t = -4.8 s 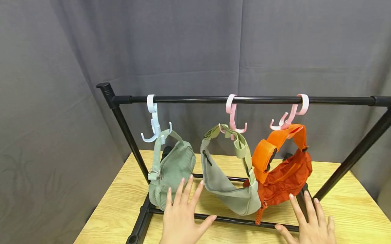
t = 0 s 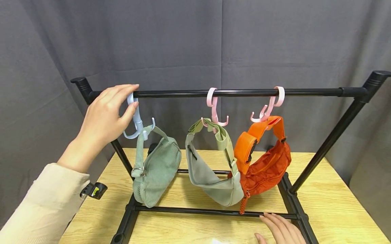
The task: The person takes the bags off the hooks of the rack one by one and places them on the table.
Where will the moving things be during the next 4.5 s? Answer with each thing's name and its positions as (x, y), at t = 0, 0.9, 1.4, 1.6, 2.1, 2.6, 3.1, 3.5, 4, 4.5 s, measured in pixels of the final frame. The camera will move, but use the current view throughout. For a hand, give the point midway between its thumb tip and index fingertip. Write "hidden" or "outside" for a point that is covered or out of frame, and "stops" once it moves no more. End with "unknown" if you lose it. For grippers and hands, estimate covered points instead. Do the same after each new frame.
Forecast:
right hand: (255, 219) (224, 205) (207, 193) (199, 189) (174, 172) (159, 161) (154, 150) (156, 148) (156, 149) (151, 151)

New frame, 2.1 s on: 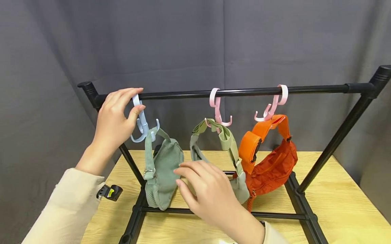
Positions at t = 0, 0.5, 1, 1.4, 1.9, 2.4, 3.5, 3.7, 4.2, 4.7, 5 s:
mint green corduroy shoulder bag: (162, 172) (162, 172) (162, 172) (162, 172) (162, 172) (162, 172) (150, 183) (150, 184) (149, 188) (144, 185) hidden
right hand: (178, 173) (163, 161) (159, 151) (161, 149) (161, 150) (156, 152) (151, 153) (151, 152) (148, 145) (149, 134) unknown

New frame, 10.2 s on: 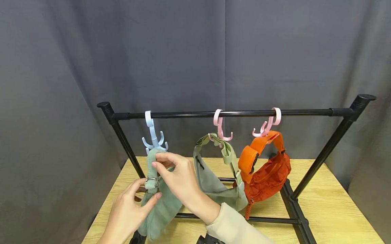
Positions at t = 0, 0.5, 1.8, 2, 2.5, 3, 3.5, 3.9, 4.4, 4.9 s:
mint green corduroy shoulder bag: (161, 203) (163, 195) (159, 193) (159, 193) (154, 193) (151, 195) (148, 197) stops
left hand: (160, 184) (161, 186) (145, 180) (143, 181) (138, 180) (135, 181) (129, 183) (126, 184) (124, 182) (122, 185)
right hand: (157, 159) (158, 155) (178, 158) (181, 158) (186, 160) (187, 163) stops

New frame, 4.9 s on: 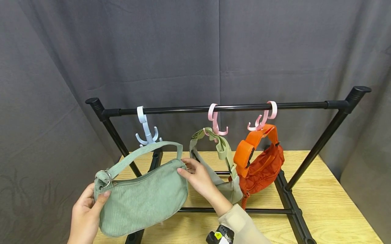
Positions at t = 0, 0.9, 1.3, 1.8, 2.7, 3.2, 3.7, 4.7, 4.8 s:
mint green corduroy shoulder bag: (144, 196) (148, 202) (150, 206) (151, 213) stops
left hand: (116, 183) (120, 186) (121, 187) (125, 190) (130, 192) (131, 192) (129, 196) (131, 194) (133, 193)
right hand: (182, 161) (185, 171) (185, 174) (185, 181) (183, 187) (184, 189) (185, 192) (181, 193) (180, 193)

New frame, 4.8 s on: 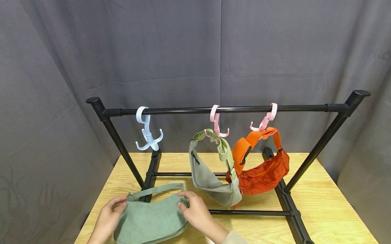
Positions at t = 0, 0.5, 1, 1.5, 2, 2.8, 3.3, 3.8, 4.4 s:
left hand: (131, 194) (142, 187) (151, 185) (164, 182) (175, 176) (196, 165) (204, 156) (208, 149) (214, 146)
right hand: (179, 195) (177, 196) (181, 197) (191, 202) (206, 203) (230, 194) (236, 193) (235, 195) (234, 199)

